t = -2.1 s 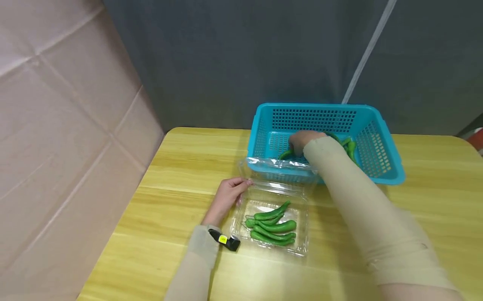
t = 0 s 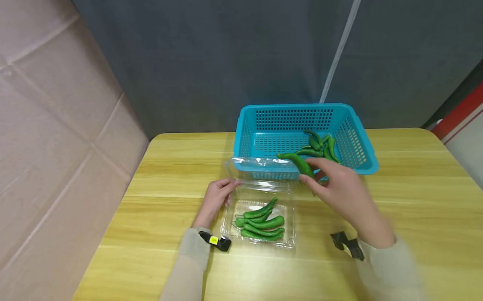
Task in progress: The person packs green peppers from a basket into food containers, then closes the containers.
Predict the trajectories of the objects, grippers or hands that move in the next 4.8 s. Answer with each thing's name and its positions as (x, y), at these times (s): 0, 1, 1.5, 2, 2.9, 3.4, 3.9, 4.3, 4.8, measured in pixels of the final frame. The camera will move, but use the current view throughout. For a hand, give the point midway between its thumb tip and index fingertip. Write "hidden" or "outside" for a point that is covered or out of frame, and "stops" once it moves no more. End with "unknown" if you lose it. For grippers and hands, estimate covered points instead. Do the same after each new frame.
curved green pepper: (297, 161) (282, 178) (270, 185) (266, 192) (255, 195) (254, 201) (256, 205) stops
right hand: (304, 171) (288, 188) (276, 193) (272, 199) (261, 202) (263, 203) (264, 205) stops

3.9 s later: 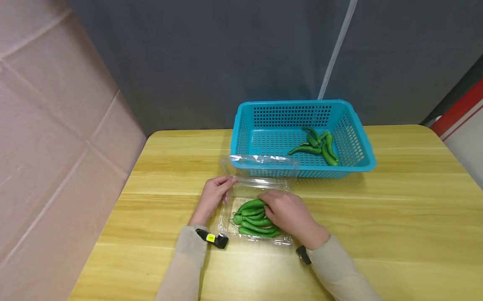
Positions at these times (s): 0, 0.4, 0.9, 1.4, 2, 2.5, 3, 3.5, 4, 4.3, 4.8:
right hand: (261, 203) (260, 205) (259, 206) (260, 205) (263, 197) (280, 186) (290, 183) (290, 183) (300, 178) (305, 174) (312, 167)

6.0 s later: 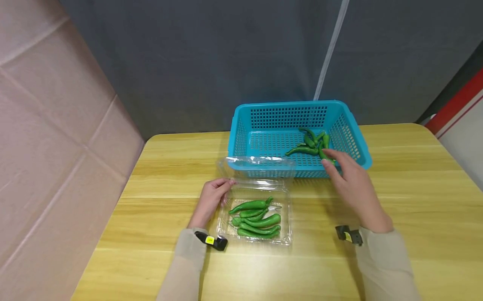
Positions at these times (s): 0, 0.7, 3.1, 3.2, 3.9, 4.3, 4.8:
thick light green pepper: (321, 151) (321, 151) (320, 148) (320, 149) (323, 139) (324, 135) (319, 131)
right hand: (325, 156) (329, 151) (327, 162) (328, 162) (332, 151) (330, 140) (324, 138)

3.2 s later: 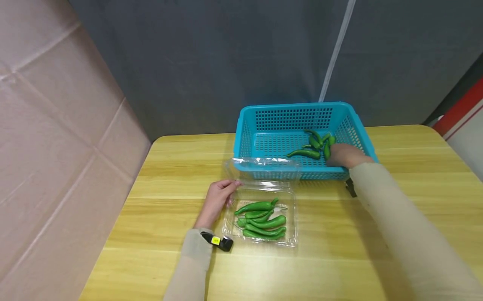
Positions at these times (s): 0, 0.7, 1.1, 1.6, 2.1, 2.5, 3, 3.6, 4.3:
thick light green pepper: (327, 150) (331, 140) (331, 136) (327, 132) (327, 133) (331, 133) (329, 132) (321, 137) (303, 153)
right hand: (334, 163) (337, 152) (336, 141) (330, 139) (329, 143) (332, 145) (331, 146) (323, 152) (308, 168)

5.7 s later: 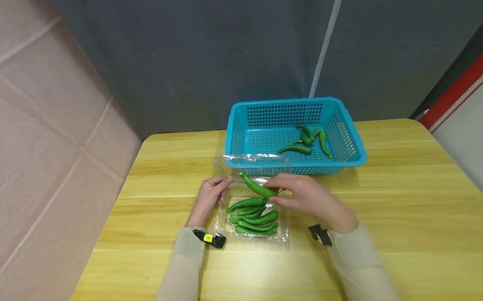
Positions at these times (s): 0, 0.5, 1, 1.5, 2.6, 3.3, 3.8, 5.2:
thick light green pepper: (257, 188) (250, 196) (248, 202) (248, 205) (251, 208) (250, 208) (253, 202) (255, 203)
right hand: (267, 197) (258, 203) (255, 207) (256, 211) (259, 212) (257, 212) (258, 207) (308, 177)

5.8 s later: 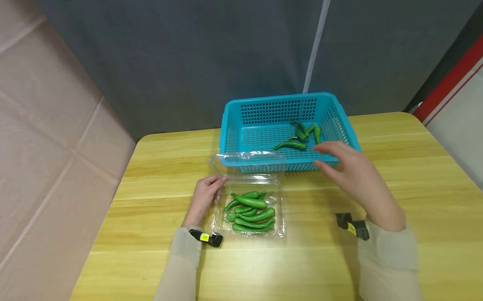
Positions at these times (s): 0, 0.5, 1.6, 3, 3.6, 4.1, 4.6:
right hand: (316, 157) (308, 153) (299, 150) (293, 148) (295, 153) (296, 151) (297, 146)

